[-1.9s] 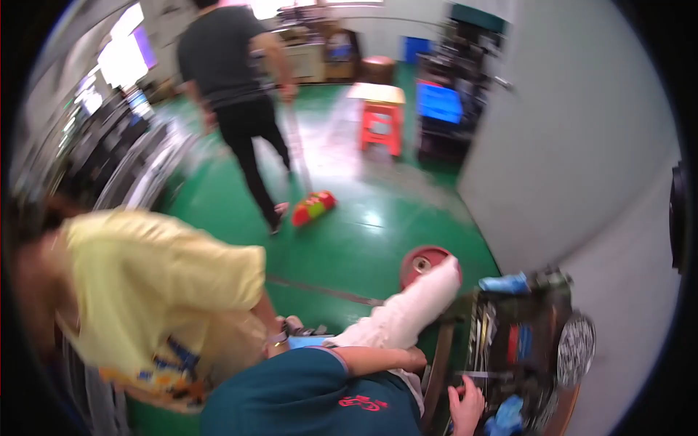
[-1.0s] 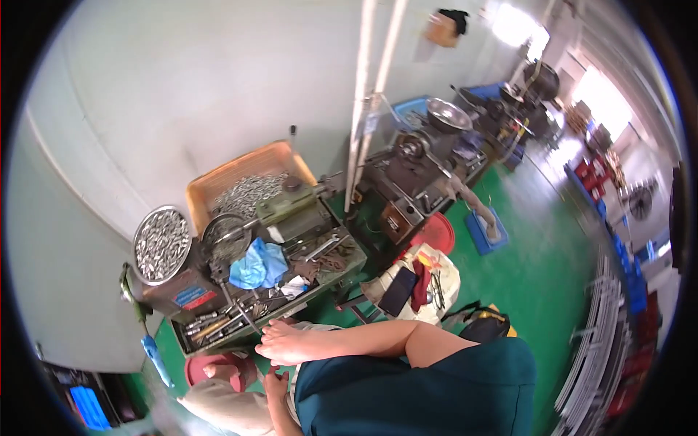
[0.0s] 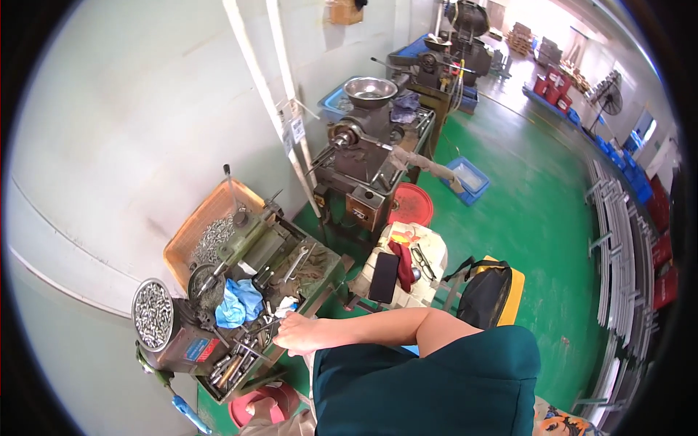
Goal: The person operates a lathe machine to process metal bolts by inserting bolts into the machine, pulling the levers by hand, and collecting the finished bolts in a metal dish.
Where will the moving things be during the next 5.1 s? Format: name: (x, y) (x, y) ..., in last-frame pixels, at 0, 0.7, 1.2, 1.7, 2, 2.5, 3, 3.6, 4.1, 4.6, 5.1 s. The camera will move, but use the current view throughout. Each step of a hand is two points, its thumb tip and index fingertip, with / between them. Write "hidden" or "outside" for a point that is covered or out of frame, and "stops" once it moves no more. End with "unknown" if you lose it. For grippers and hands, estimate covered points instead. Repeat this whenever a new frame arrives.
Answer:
left hand: (228, 416)/(222, 416) (224, 431)/(219, 428) (231, 434)/(223, 430) (229, 434)/outside (233, 433)/outside (234, 434)/outside (234, 433)/outside (234, 433)/outside (234, 434)/outside (234, 435)/outside (246, 429)/outside
right hand: (294, 352)/(290, 342) (304, 340)/(298, 329) (304, 341)/(302, 332) (304, 343)/(300, 334) (306, 345)/(302, 334) (304, 346)/(301, 336) (304, 347)/(301, 337) (303, 347)/(299, 338) (304, 349)/(301, 340) (302, 352)/(300, 342) (281, 351)/(281, 342)

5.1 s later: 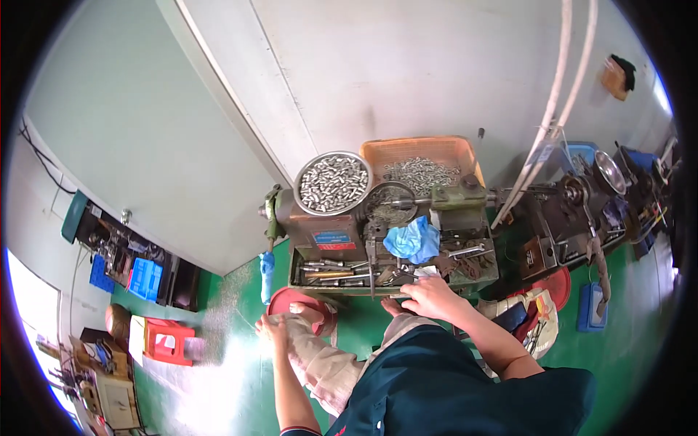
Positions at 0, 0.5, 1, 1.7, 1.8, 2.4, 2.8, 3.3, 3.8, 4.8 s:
left hand: (284, 321)/(267, 319) (260, 302)/(248, 297) (278, 287)/(267, 283) (278, 288)/(270, 289) (281, 288)/(271, 287) (277, 289)/(269, 289) (275, 290)/(267, 291) (291, 280)/(270, 276) (305, 293)/(270, 284) (267, 284)/(253, 277)
right hand: (405, 303)/(412, 296) (391, 231)/(395, 227) (352, 179)/(353, 179) (340, 181)/(339, 180) (350, 175)/(351, 171) (381, 202)/(381, 198) (374, 204)/(373, 198) (390, 189)/(390, 183) (381, 186)/(377, 179) (382, 190)/(381, 181)

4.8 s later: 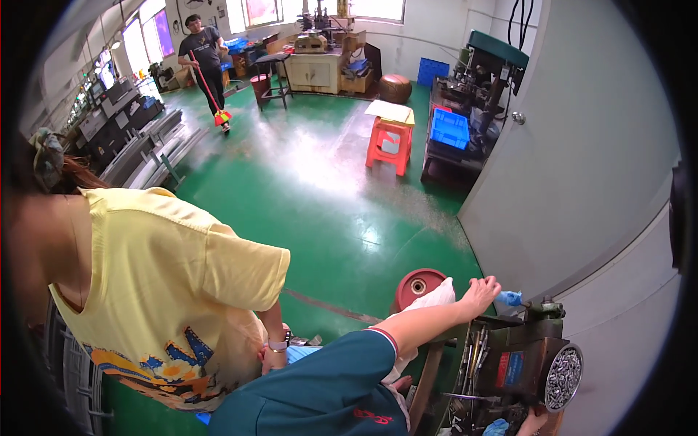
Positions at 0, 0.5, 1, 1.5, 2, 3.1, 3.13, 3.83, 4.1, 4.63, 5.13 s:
lathe lever with blue-wrapped handle: (509, 298) (511, 290) (508, 291) (502, 284) (502, 283) (502, 282) (502, 281) (506, 311) (506, 313) (507, 315) (513, 315)
left hand: (485, 296)/(494, 283) (489, 288)/(495, 275) (486, 291)/(491, 280) (478, 279)/(481, 273) (480, 276)/(482, 270) (478, 275)/(481, 269) (479, 276)/(481, 269) (478, 309)/(476, 307) (477, 310)/(476, 308) (481, 319)/(483, 314) (488, 318)/(489, 311)
right hand: (533, 405)/(539, 404) outside unknown

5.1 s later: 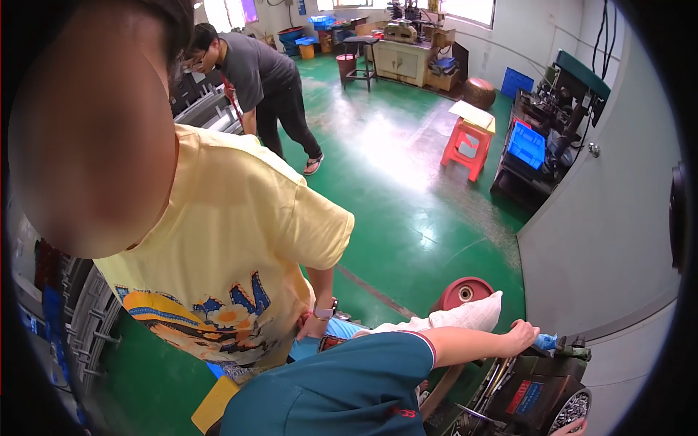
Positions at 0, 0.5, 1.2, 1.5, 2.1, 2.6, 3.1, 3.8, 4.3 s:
lathe lever with blue-wrapped handle: (546, 342) (545, 341) (556, 324) (555, 324) (553, 326) (553, 331) (547, 333) (523, 341) (523, 341)
left hand: (523, 339)/(526, 332) (523, 337)/(526, 331) (521, 336)/(526, 330) (521, 338)/(526, 330) (520, 337)/(527, 328) (519, 341)/(528, 331) (516, 348)/(540, 325) (361, 341)/(364, 324) (340, 347)/(346, 327)
right hand: (585, 415)/(587, 419) (584, 415)/(585, 421) (582, 426)/(585, 429) (581, 427)/(585, 429) (582, 426)/(585, 427) (580, 426)/(582, 428) (576, 405)/(588, 413) (567, 393)/(593, 399) (566, 401)/(590, 410)

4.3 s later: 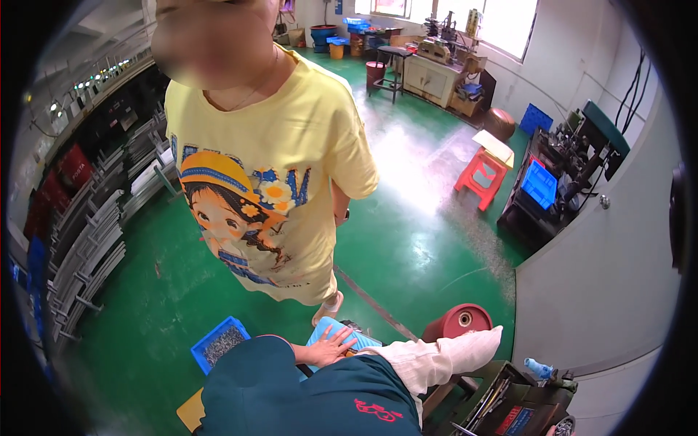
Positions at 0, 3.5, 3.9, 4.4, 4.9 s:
left hand: (347, 359)/(355, 339) (341, 357)/(352, 354) (320, 352)/(333, 353) (388, 352)/(399, 348) (445, 367)/(450, 357)
right hand: (556, 423)/(576, 431) outside outside outside outside

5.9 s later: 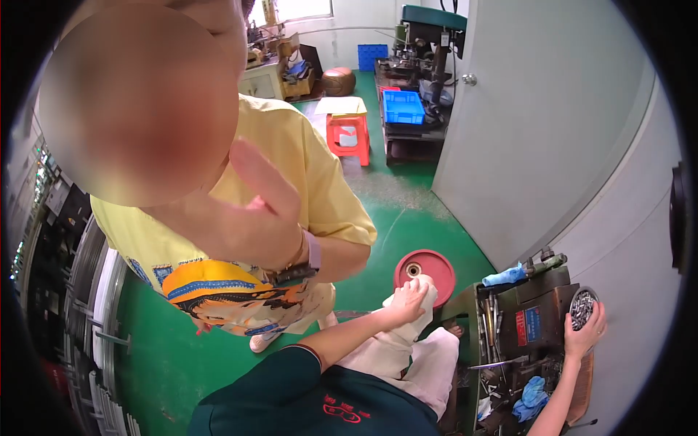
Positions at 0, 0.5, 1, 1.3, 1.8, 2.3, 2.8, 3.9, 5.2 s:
lathe lever with blue-wrapped handle: (507, 276) (507, 276) (507, 276) (507, 276) (506, 271) (506, 272) (506, 272) (510, 273) (502, 245)
metal lathe lever with black knob: (583, 425) (583, 425) (583, 425) (583, 425) (583, 425) (583, 425) (583, 425) (583, 425) (571, 433)
left hand: (422, 309)/(426, 285) (410, 324)/(421, 301) (474, 270)/(473, 247) (478, 295)/(481, 262) (471, 287)/(480, 263) (470, 296)/(480, 263) (473, 299)/(477, 267) (491, 284)/(488, 274) (474, 245)/(471, 235)
right hand: (576, 314)/(599, 300) (570, 310)/(595, 295) (572, 302)/(588, 294) (588, 305)/(594, 302) (571, 294)/(572, 294) (576, 286)/(578, 285) (575, 360)/(577, 360) (558, 350)/(561, 349) outside

